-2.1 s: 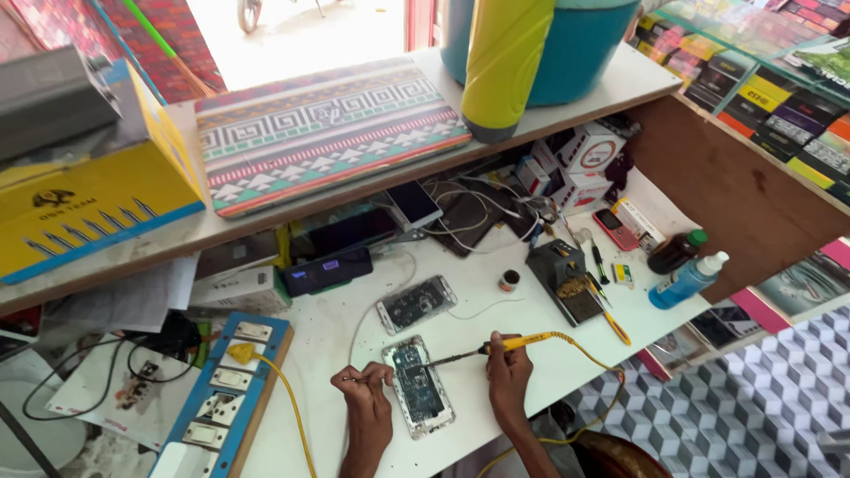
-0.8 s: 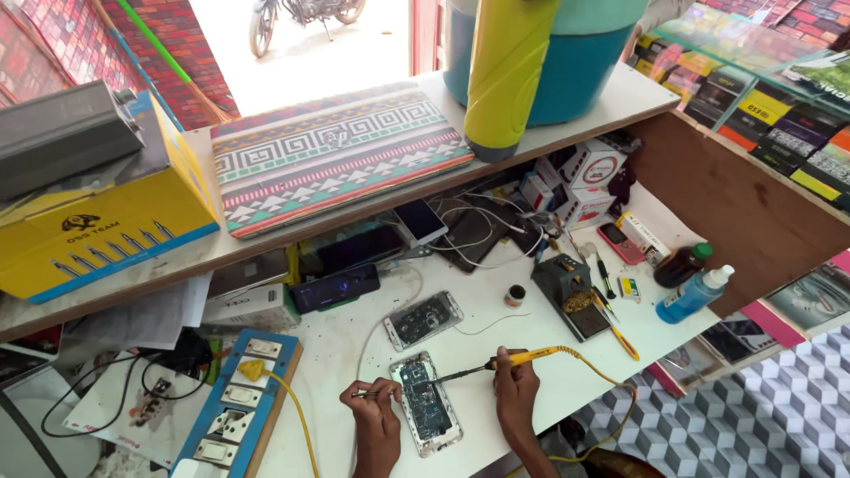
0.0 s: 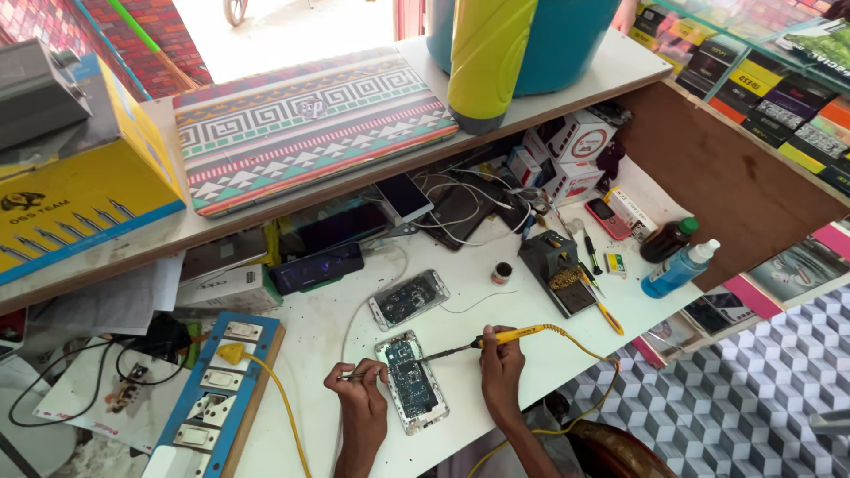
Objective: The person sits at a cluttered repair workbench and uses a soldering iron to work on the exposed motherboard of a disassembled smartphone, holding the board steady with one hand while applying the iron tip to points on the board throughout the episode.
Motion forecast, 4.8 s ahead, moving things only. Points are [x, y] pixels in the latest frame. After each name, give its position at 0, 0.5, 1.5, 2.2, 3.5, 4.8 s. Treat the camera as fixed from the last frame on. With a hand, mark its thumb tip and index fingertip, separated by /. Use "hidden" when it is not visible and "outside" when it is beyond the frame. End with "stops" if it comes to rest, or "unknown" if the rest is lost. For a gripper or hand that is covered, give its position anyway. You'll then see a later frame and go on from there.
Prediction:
left hand: [372, 372]/[358, 370] [366, 366]/[358, 370] [376, 365]/[362, 368] [372, 366]/[363, 368] [365, 352]/[359, 356] [370, 352]/[361, 350]

